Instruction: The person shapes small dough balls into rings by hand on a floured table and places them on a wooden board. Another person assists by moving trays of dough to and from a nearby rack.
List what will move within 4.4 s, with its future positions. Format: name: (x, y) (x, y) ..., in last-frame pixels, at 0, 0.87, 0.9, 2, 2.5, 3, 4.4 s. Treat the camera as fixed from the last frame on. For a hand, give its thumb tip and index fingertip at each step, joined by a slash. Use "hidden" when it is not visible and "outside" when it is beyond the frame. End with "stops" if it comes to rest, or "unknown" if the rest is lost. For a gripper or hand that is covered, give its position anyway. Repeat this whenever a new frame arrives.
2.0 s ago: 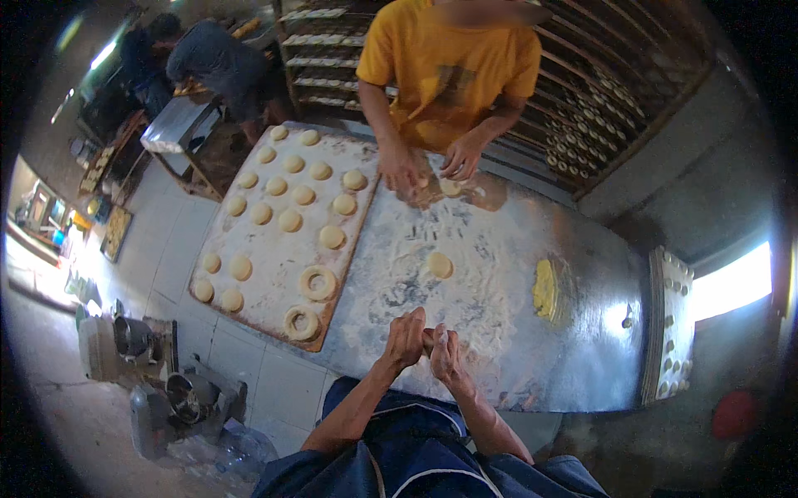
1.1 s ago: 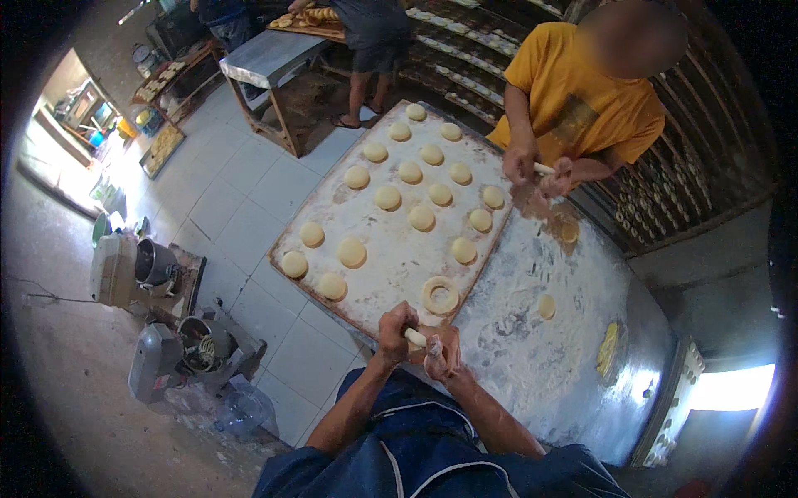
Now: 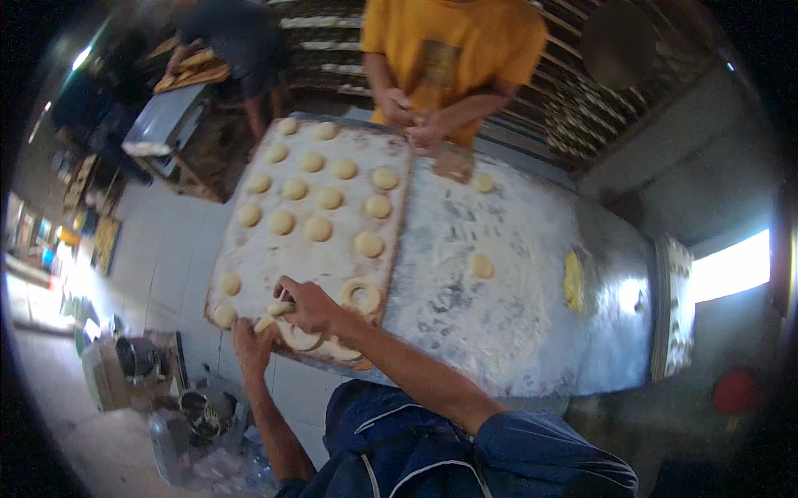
pale dough piece: (282, 308) (509, 341) (510, 342) (459, 341) (398, 336) (350, 328) (317, 286)
pale dough piece: (263, 324) (472, 325) (472, 325) (472, 325) (472, 325) (472, 325) (490, 329)
left hand: (271, 329)/(253, 321) (502, 340)/(500, 330) (503, 340)/(500, 330) (459, 327)/(446, 329) (389, 317)/(385, 321) (335, 308)/(339, 318) (486, 332)/(484, 323)
right hand: (288, 319)/(285, 297) (503, 351)/(514, 329) (504, 355)/(513, 331) (457, 334)/(451, 339) (399, 331)/(398, 341) (350, 321)/(352, 332) (489, 335)/(505, 310)

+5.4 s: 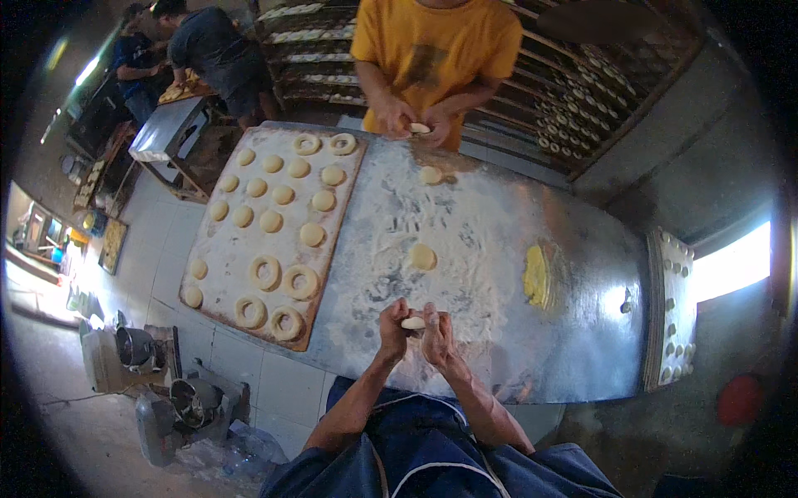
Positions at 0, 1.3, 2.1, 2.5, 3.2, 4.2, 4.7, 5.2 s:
pale dough piece: (414, 322) (223, 297) stops
pale dough piece: (198, 268) (198, 268) (292, 284) (421, 312) (431, 326) (303, 313) (247, 304) (240, 261)
pale dough piece: (191, 296) (191, 296) (200, 302) (390, 291) stops
left hand: (402, 305)/(401, 317) (213, 295)/(215, 296) (208, 306)/(198, 299) (406, 307)/(398, 294) (401, 312)/(407, 308) (300, 300)/(303, 306) (239, 291)/(248, 302) (218, 258)/(230, 268)
right hand: (427, 306)/(410, 324) (233, 297)/(236, 274) (290, 296)/(290, 279) (423, 318)/(436, 311) (458, 304)/(436, 324) (302, 306)/(310, 316) (236, 295)/(259, 307) (242, 271)/(254, 256)

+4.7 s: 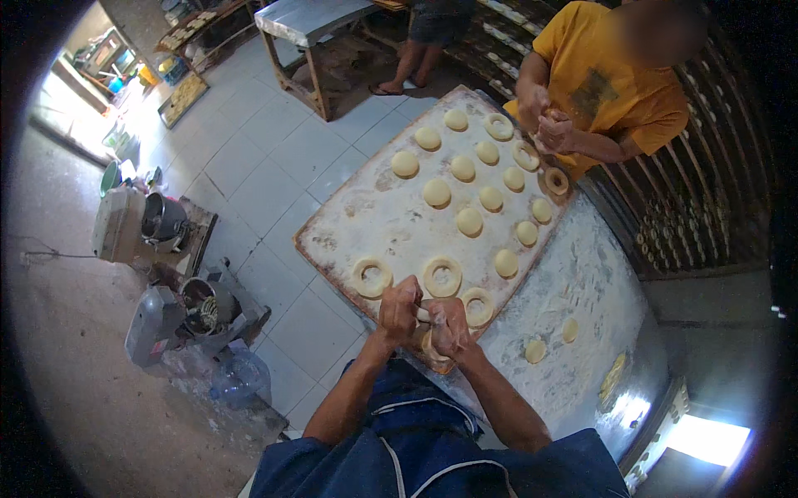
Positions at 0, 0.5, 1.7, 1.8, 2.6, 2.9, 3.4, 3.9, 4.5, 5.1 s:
pale dough piece: (424, 315) (416, 248) (405, 245) stops
pale dough piece: (535, 350) (535, 350) (550, 373) (553, 384) (532, 367) (485, 341) (402, 317) (352, 300) (335, 248) (331, 248)
left hand: (412, 291)/(409, 301) (383, 224)/(388, 239) (550, 376)/(549, 368) (556, 383)/(557, 373) (526, 351)/(522, 346) (478, 322)/(471, 330) (384, 293)/(390, 301) (336, 276)/(349, 289) (316, 233)/(308, 231) (496, 314)/(497, 298)
right hand: (428, 307)/(430, 319) (422, 266)/(436, 251) (550, 381)/(573, 366) (555, 390)/(571, 367) (556, 355)/(527, 363) (504, 334)/(481, 341) (396, 324)/(400, 319) (354, 307)/(367, 310) (386, 293)/(404, 245) (565, 332)/(572, 330)

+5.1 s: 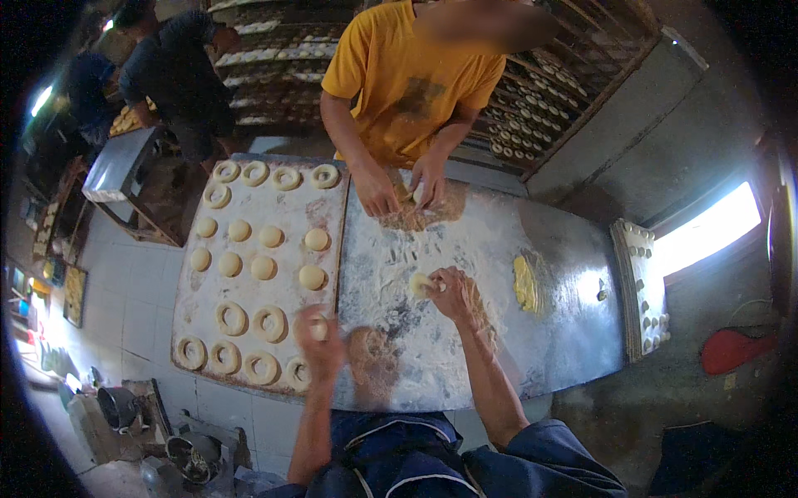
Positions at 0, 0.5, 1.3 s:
pale dough piece: (421, 285) (446, 316) (418, 331)
left hand: (329, 323)/(319, 310) (445, 321)/(439, 309) (398, 316)/(404, 328)
right hand: (432, 286)/(437, 280) (449, 323)/(459, 295) (432, 306)/(417, 322)

